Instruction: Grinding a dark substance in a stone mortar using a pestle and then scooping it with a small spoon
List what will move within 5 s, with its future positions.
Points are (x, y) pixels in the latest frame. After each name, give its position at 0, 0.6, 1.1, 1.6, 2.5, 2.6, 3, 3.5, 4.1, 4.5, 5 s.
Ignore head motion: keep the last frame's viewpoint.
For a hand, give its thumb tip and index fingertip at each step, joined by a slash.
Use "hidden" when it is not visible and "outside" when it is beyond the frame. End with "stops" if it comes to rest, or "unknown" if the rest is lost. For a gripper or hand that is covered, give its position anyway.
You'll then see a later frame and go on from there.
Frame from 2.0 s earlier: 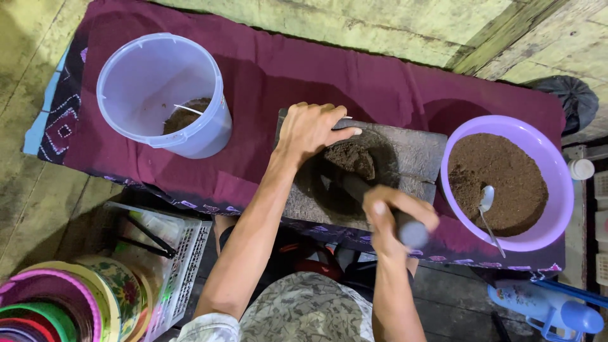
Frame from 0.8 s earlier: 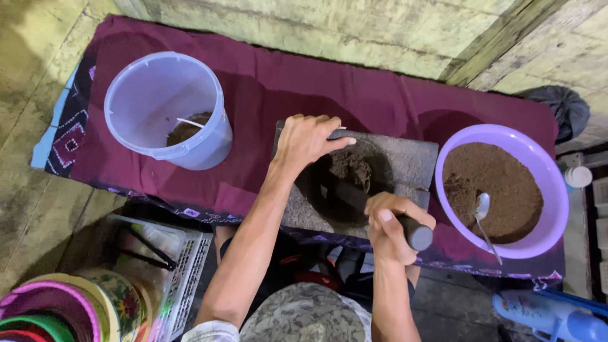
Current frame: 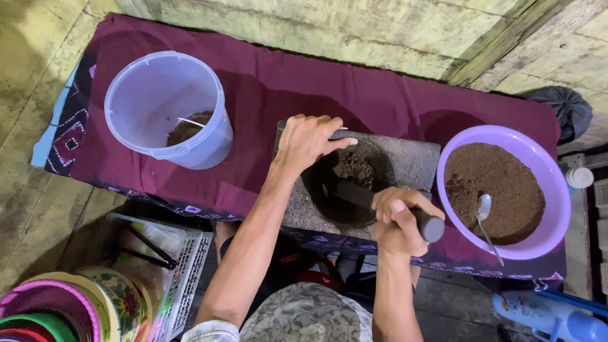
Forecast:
dark cylindrical pestle: (384, 206) (389, 219) (384, 207) (391, 216) (384, 219) (379, 211) (378, 215) (393, 220) (390, 210) (388, 208) (393, 218)
right hand: (395, 213)/(394, 223) (407, 219)/(403, 230) (398, 208)/(397, 221) (396, 218)/(400, 228) (381, 216)/(379, 230) (372, 210)/(372, 223) (374, 219)/(375, 231) (390, 219)/(392, 231) (379, 205)/(382, 216) (382, 208)/(383, 217) (390, 214)/(395, 229)

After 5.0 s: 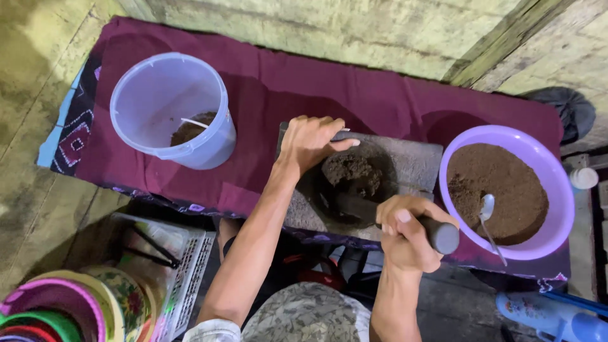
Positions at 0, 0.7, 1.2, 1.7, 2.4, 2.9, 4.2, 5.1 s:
dark cylindrical pestle: (392, 219) (391, 208) (427, 229) (421, 224) (409, 218) (381, 205) (422, 216) (444, 204)
right hand: (389, 215)/(395, 230) (397, 197)/(399, 212) (438, 225)/(437, 243) (442, 230)/(441, 246) (426, 219)/(425, 234) (387, 204)/(391, 214) (457, 220)/(449, 236) (485, 191)/(478, 212)

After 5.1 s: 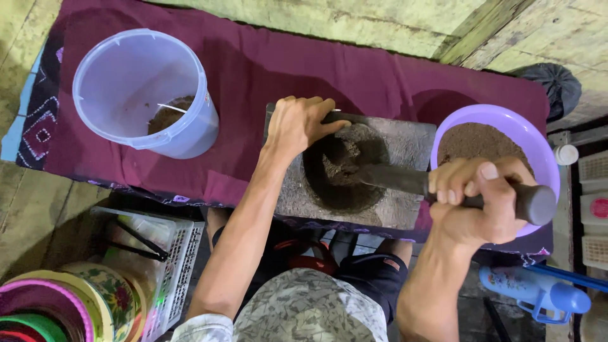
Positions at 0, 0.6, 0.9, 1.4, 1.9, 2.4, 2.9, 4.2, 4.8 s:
dark cylindrical pestle: (442, 188) (397, 187) (428, 197) (409, 213) (387, 205) (381, 197) (376, 195) (373, 205) (380, 203)
right hand: (485, 173)/(476, 196) (422, 175)/(419, 195) (457, 183)/(455, 204) (435, 214)/(431, 227) (405, 203)/(401, 218) (389, 201)/(391, 212) (390, 200)/(391, 210) (377, 204)/(376, 221) (393, 203)/(390, 221)

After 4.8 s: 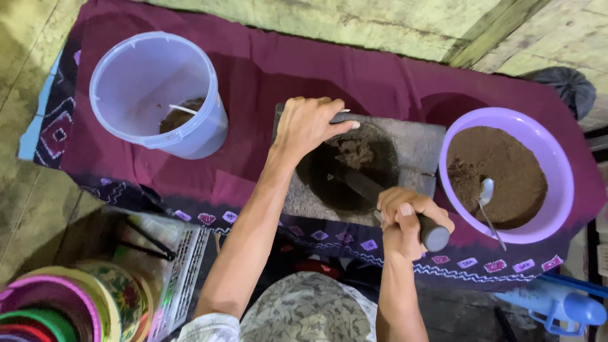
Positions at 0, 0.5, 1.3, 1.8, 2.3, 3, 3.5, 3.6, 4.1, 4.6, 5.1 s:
dark cylindrical pestle: (389, 206) (390, 207) (424, 223) (410, 227) (397, 215) (419, 224) (400, 224) (394, 215) (400, 210) (397, 221) (381, 220)
right hand: (402, 206)/(399, 225) (399, 205)/(396, 223) (443, 221)/(442, 238) (442, 237)/(432, 249) (446, 233)/(438, 249) (437, 225)/(437, 240) (412, 225)/(411, 241) (405, 221)/(400, 233) (413, 212)/(410, 227) (411, 223)/(412, 234) (394, 224)/(395, 235)

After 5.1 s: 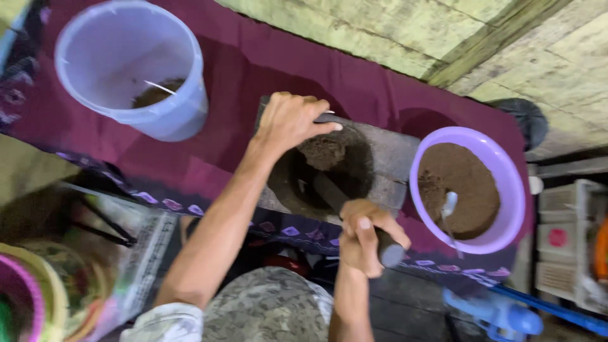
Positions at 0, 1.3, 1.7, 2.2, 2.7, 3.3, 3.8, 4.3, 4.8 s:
dark cylindrical pestle: (353, 217) (358, 207) (352, 204) (360, 205) (368, 215) (368, 205) (370, 203) (371, 206) (386, 209)
right hand: (365, 221)/(365, 232) (363, 215)/(361, 226) (354, 213)/(351, 218) (356, 204)/(357, 219) (370, 211)/(367, 232) (382, 206)/(375, 225) (386, 203)/(377, 220) (386, 204)/(379, 223) (408, 204)/(389, 226)

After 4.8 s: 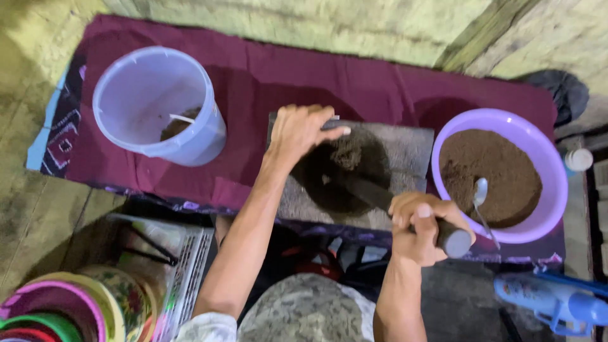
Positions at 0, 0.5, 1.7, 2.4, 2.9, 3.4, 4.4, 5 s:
dark cylindrical pestle: (400, 212) (389, 206) (397, 224) (389, 218) (378, 214) (369, 202) (383, 211) (372, 212)
right hand: (422, 205)/(406, 229) (403, 197)/(397, 218) (419, 229)/(415, 237) (409, 225)/(404, 231) (383, 220)/(384, 227) (372, 205)/(374, 216) (377, 205)/(381, 222) (374, 203)/(375, 227)

